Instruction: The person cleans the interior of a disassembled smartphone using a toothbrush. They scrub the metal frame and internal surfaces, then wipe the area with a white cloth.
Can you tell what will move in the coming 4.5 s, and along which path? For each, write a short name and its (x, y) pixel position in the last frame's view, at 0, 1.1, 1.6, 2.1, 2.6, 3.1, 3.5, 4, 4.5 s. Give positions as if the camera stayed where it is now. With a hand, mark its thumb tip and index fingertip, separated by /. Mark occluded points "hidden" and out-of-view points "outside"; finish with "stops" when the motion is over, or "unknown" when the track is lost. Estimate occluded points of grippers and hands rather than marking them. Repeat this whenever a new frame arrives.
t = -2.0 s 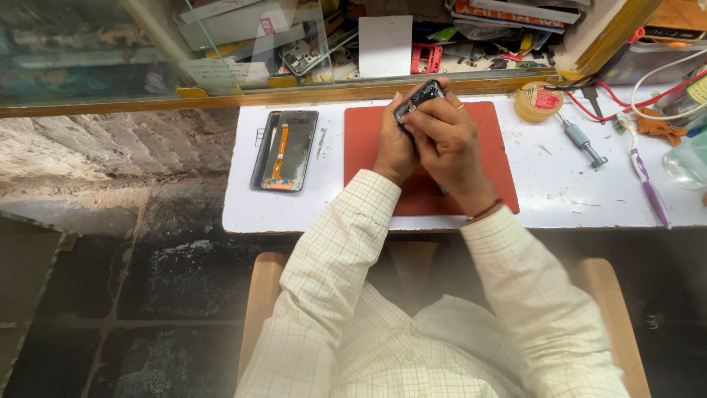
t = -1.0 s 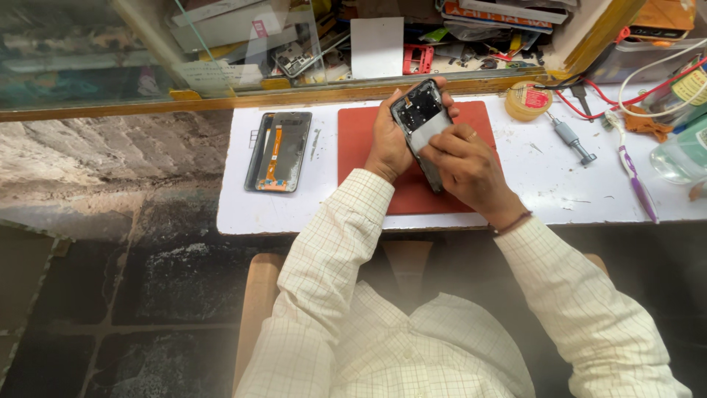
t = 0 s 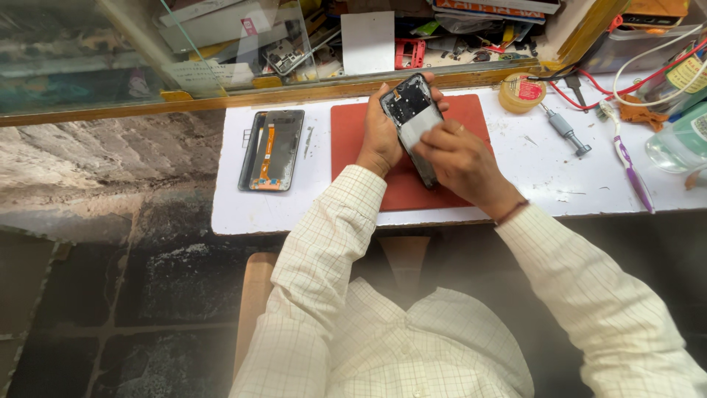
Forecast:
smartphone metal frame: (422, 129) (421, 129) (421, 129) (420, 129) (422, 131) (419, 132) (431, 130) (417, 163) (422, 166)
small metal scraper blade: hidden hidden hidden hidden hidden (452, 144) (469, 137) (463, 139) (465, 131)
left hand: (383, 83)/(430, 76) (384, 86)/(430, 77) (384, 86)/(430, 77) (384, 85)/(430, 78) (384, 84)/(431, 76) (365, 82)/(424, 79) (391, 94)/(417, 80) (390, 161)/(392, 142) (400, 170)/(403, 154)
right hand: (430, 156)/(418, 149) (441, 177)/(426, 171) (442, 178)/(426, 172) (426, 146)/(411, 138) (428, 144)/(412, 137) (456, 150)/(455, 144) (469, 141)/(471, 135) (463, 143)/(464, 137) (463, 137)/(467, 131)

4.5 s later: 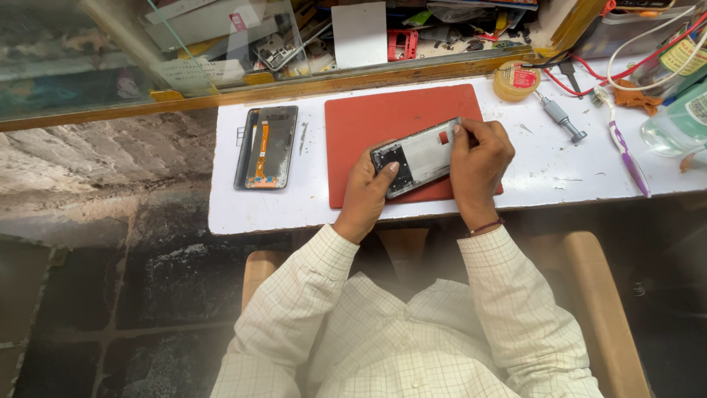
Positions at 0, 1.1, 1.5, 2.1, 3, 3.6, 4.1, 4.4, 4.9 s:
smartphone metal frame: (416, 158) (417, 157) (427, 145) (416, 157) (418, 151) (424, 143) (420, 152) (426, 140) (418, 150)
right hand: (457, 127)/(461, 121) (455, 124)/(458, 118) (395, 156)/(395, 147) (436, 133)/(436, 129) (412, 142)/(412, 136) (377, 163)/(375, 154) (461, 115)/(465, 110) (390, 155)/(391, 152) (458, 111)/(458, 109)

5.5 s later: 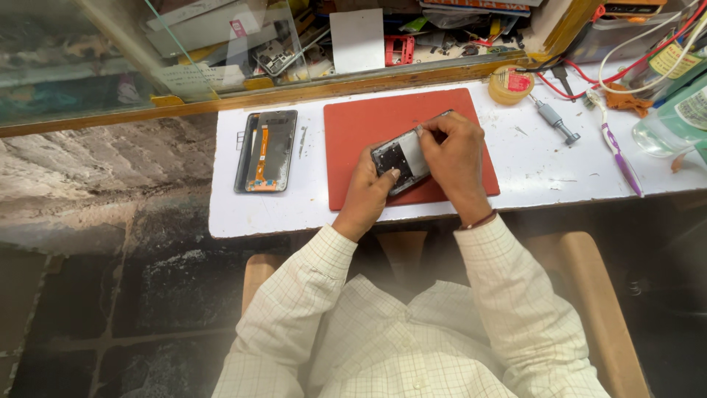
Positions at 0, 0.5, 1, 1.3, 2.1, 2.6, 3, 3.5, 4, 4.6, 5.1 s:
smartphone metal frame: (414, 153) (418, 151) (416, 152) (420, 142) (421, 137) (419, 138) (414, 147) (465, 222) (406, 127) (279, 118) (281, 123)
small metal scraper blade: (419, 128) (435, 124) (435, 127) hidden hidden hidden (459, 118) (533, 121) (496, 143) (499, 136) (478, 139)
left hand: (397, 171)/(394, 147) (397, 171)/(393, 147) (396, 171)/(392, 147) (392, 167)/(392, 146) (392, 166)/(391, 144) (393, 166)/(392, 143) (392, 168)/(388, 145) (402, 213)/(427, 199) (373, 155)/(363, 135) (246, 145)/(250, 125) (250, 145)/(252, 130)
right hand: (421, 128)/(423, 126) (436, 130)/(439, 123) (432, 131)/(434, 127) (391, 156)/(391, 149) (390, 156)/(389, 150) (393, 151)/(391, 146) (455, 121)/(457, 120) (530, 127)/(530, 122) (501, 148)/(498, 142) (498, 139)/(500, 136) (478, 139)/(479, 139)

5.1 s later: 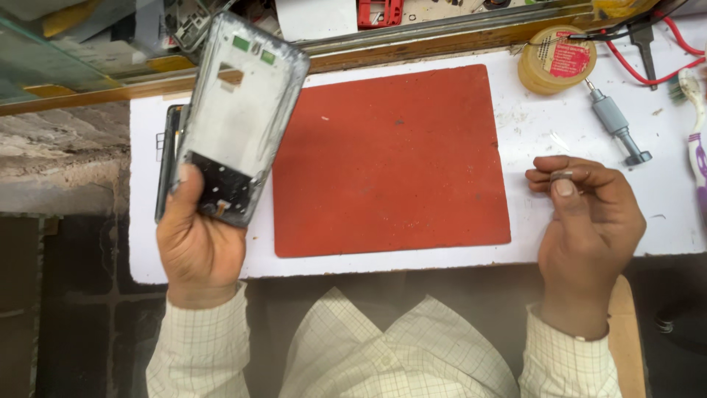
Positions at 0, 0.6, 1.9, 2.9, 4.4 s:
smartphone metal frame: (240, 122) (423, 215) (426, 156) (419, 138) (423, 134)
small metal scraper blade: (561, 176) (600, 183) (435, 131) (442, 64) (444, 67)
left hand: (183, 168)/(194, 134) (371, 222)/(383, 205) (352, 50)/(463, 51) (356, 53)/(439, 42) (365, 82)/(440, 51)
right hand: (562, 177)/(562, 176) (592, 196)/(598, 191) (433, 139)/(432, 139) (446, 74)/(445, 68) (448, 78)/(450, 71)

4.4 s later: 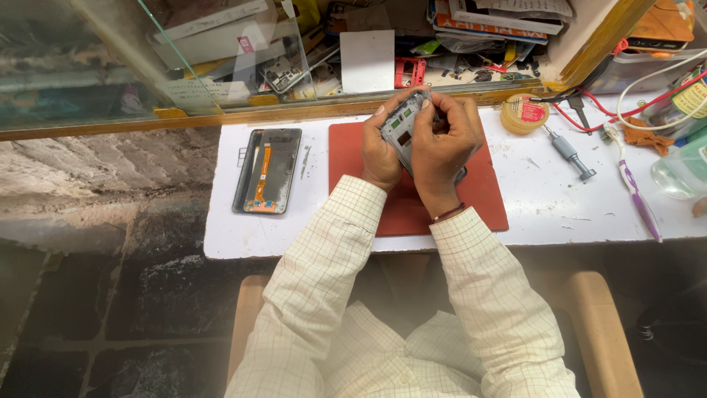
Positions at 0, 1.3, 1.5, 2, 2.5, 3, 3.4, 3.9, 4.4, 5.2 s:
smartphone metal frame: (415, 138) (410, 163) (414, 163) (415, 161) (415, 161) (413, 163) (413, 163) (410, 168) (419, 160) (411, 166)
small metal scraper blade: (425, 96) hidden hidden hidden hidden hidden hidden (427, 141) (438, 138) (455, 135)
left hand: (380, 109)/(421, 90) (374, 172)/(372, 151) (374, 167)/(381, 149) (373, 165)/(384, 148) (376, 168)/(385, 152) (376, 169)/(382, 150) (374, 168)/(381, 151) (384, 176)/(381, 149) (377, 172)/(387, 157) (385, 176)/(383, 149)
right hand: (428, 102)/(429, 98) (377, 162)/(379, 155) (375, 158)/(375, 151) (374, 157)/(374, 149) (372, 161)/(371, 152) (376, 157)/(376, 151) (372, 160)/(373, 155) (426, 144)/(430, 142) (366, 167)/(370, 161) (457, 135)/(461, 135)

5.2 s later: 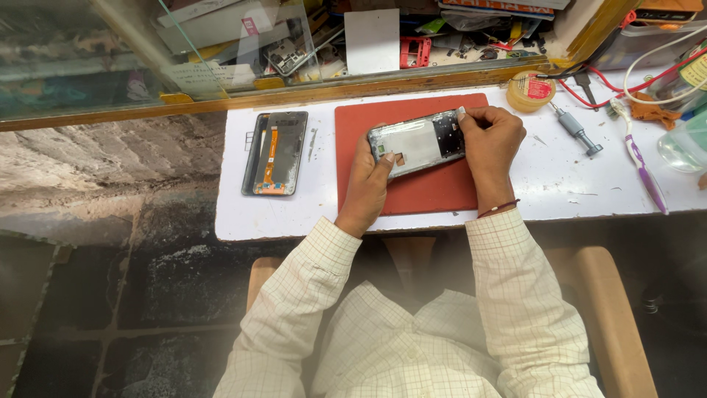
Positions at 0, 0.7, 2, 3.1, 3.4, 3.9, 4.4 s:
smartphone metal frame: (418, 143) (439, 121) (423, 110) (424, 115) (425, 114) (422, 125) (419, 125)
left hand: (391, 153)/(389, 126) (402, 150)/(413, 140) (383, 79)/(426, 76) (381, 81)/(431, 69) (379, 79)/(430, 68) (384, 87)/(428, 79) (382, 88)/(421, 81)
right hand: (463, 111)/(468, 111) (487, 80)/(491, 76) (401, 99)/(401, 89) (404, 98)/(405, 91) (398, 101)/(398, 94) (439, 83)/(440, 74) (434, 81)/(436, 73)

